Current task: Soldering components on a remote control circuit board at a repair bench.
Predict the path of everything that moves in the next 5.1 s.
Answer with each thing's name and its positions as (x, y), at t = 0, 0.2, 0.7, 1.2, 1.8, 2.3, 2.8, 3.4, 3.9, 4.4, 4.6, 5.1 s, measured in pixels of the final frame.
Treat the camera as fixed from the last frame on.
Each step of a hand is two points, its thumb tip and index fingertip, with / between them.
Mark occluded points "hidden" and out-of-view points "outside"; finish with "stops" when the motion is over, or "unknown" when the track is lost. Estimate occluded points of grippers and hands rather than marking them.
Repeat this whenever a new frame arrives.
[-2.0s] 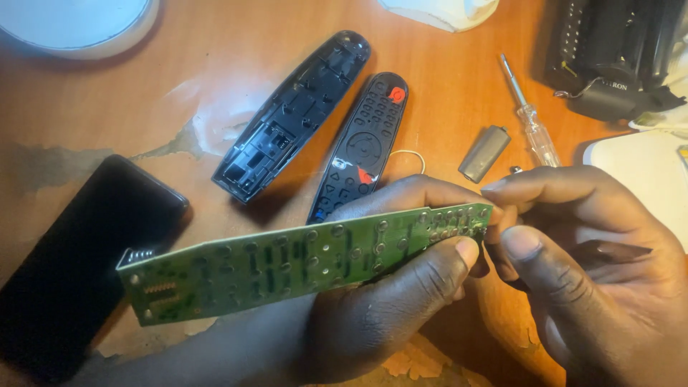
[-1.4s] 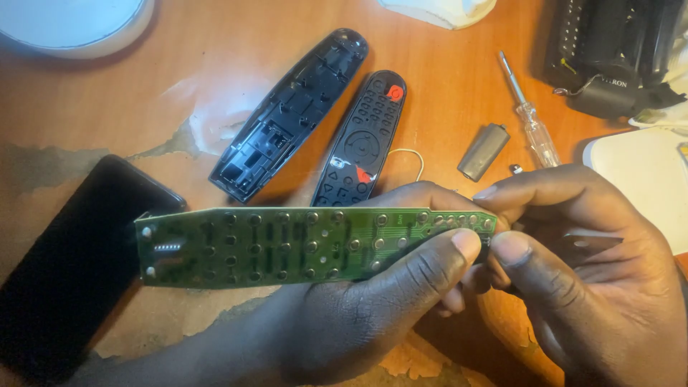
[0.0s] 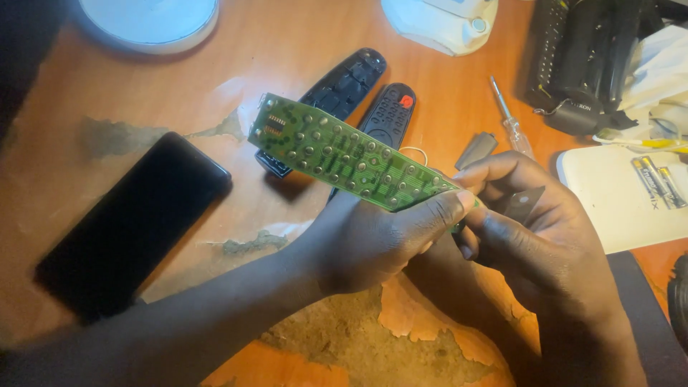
green circuit board: (360, 163) (360, 162) (360, 164) (359, 165) (364, 163) (366, 156) (356, 160) (353, 138) (358, 131) (445, 224) (402, 256) (428, 274)
utility knife blade: (522, 204) (526, 201) (514, 202) (515, 202) (540, 199) (547, 193) (543, 195) (520, 200) (515, 198) (539, 282) hidden hidden
left hand: (464, 196)/(461, 251) (466, 194)/(412, 248) (463, 203)/(457, 256) (464, 208)/(461, 263) (473, 195)/(452, 247) (469, 186)/(504, 191) (467, 196)/(462, 211) (449, 191)/(442, 215) (451, 193)/(435, 204) (441, 218)/(419, 150) (431, 242)/(457, 175) (418, 289)/(456, 264)
right hand: (471, 212)/(458, 191) (480, 213)/(458, 190) (465, 208)/(455, 193) (468, 210)/(458, 194) (495, 218)/(460, 185) (491, 214)/(485, 178) (481, 210)/(485, 175) (470, 198)/(459, 221) (466, 205)/(465, 215) (492, 291)/(495, 298) (474, 305)/(476, 310) (484, 290)/(491, 284)

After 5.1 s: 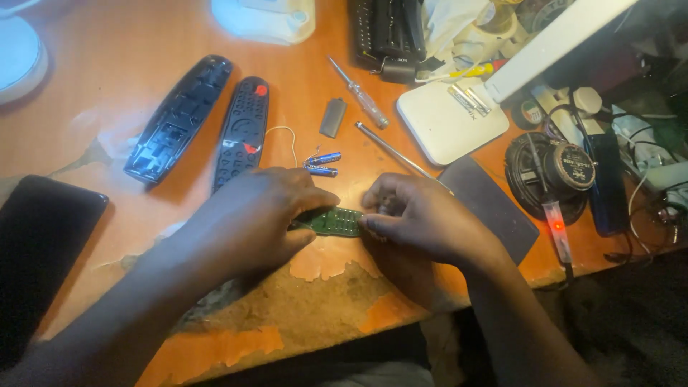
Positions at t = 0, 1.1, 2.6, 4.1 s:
green circuit board: (317, 221) (317, 215) (310, 216) (309, 204)
soldering iron with glowing red handle: (553, 212) (553, 212) (555, 204) (486, 253)
left hand: (309, 235)/(335, 206) (317, 238)/(318, 214) (319, 239)/(322, 201) (317, 244)/(308, 218)
right hand: (365, 218)/(368, 212) (579, 251)/(597, 242) (562, 217)/(569, 220) (500, 251)/(462, 289)

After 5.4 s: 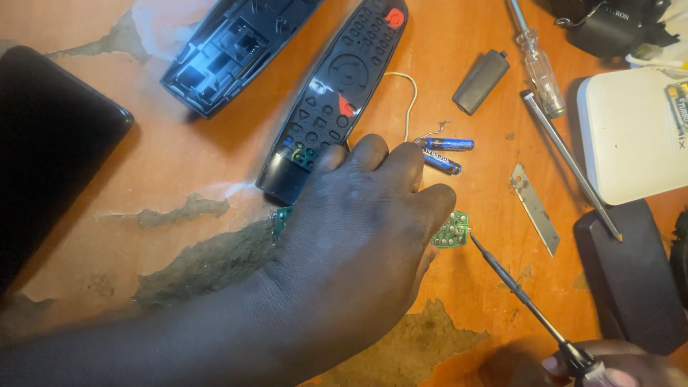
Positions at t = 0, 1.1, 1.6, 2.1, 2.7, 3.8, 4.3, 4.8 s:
soldering iron with glowing red handle: hidden (562, 363) (558, 365) (557, 366) (563, 369) (561, 362) (563, 362) (587, 364)

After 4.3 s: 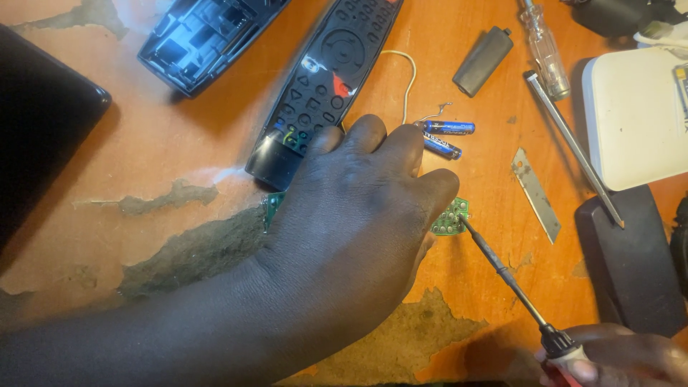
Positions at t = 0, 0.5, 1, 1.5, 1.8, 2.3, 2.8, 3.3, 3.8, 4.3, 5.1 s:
soldering iron with glowing red handle: (559, 345) (582, 347) (620, 291) (576, 236) (578, 233) (570, 232) (594, 254) (632, 267) (606, 307) (566, 297) (562, 303)
short piece of solder wire: (439, 111) (439, 111) (439, 111) (439, 111) (439, 111) (439, 111) (462, 176) (492, 258) (531, 365) (497, 345) (486, 241)
left hand: (425, 232)/(432, 209) (424, 238)/(429, 212) (427, 242)/(427, 213) (427, 248)/(422, 215) (431, 251)/(423, 215) (454, 259)/(436, 197) (431, 81)/(436, 78) (577, 27)/(558, 47) outside/(536, 382) (496, 370)/(465, 360) (464, 243)/(451, 260)
right hand: (570, 373)/(542, 354) (585, 362)/(576, 360) (582, 323)/(523, 307) (490, 281)/(539, 263) (489, 278)/(535, 257) (486, 277)/(524, 260) (506, 297)/(538, 275) (531, 309)/(577, 290) (513, 358)/(577, 355) (485, 355)/(529, 350) (570, 320)/(567, 313)

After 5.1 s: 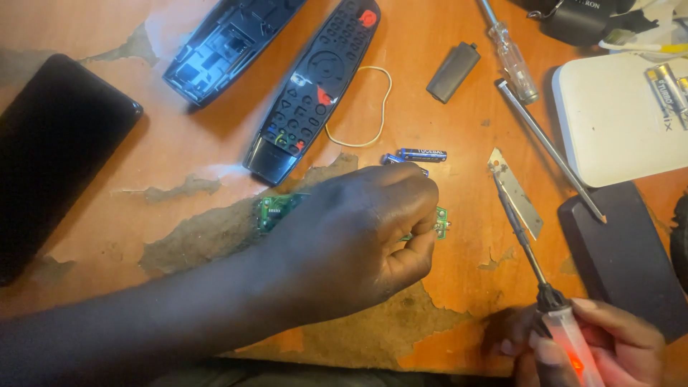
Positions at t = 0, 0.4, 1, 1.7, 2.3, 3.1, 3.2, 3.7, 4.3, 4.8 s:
soldering iron with glowing red handle: (554, 304) (606, 323) (576, 320) (572, 319) (571, 320) (570, 320) (569, 318) (575, 321) (573, 315) (575, 308)
left hand: (420, 225)/(404, 236) (412, 216)/(400, 228) (406, 220)/(398, 235) (418, 225)/(402, 235) (413, 224)/(401, 234) (412, 225)/(401, 235) (412, 227)/(400, 234) stops
right hand: (561, 321)/(560, 315) (650, 338)/(613, 349) (619, 353)/(589, 315) (613, 351)/(584, 311) (616, 365)/(583, 313) (612, 348)/(592, 312) (603, 350)/(587, 312) (615, 357)/(602, 318) (618, 344)/(596, 311) (629, 338)/(600, 302)

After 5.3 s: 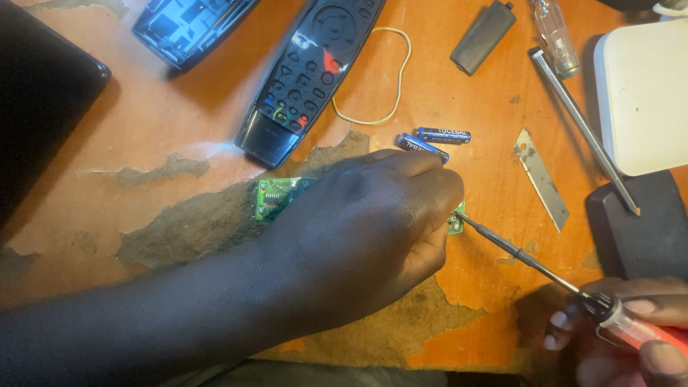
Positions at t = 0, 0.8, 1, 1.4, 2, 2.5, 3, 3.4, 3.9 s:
soldering iron with glowing red handle: (602, 307) (597, 314) (600, 317) (602, 324) (594, 325) (600, 332) (592, 328) (594, 328) (603, 332)
right hand: (657, 335)/(615, 307) (652, 352)/(622, 308) (655, 359)/(614, 322) (643, 369)/(638, 324) (640, 367)/(629, 320) (619, 382)/(633, 323) (638, 378)/(601, 333) (630, 367)/(598, 329) (599, 386)/(636, 332)

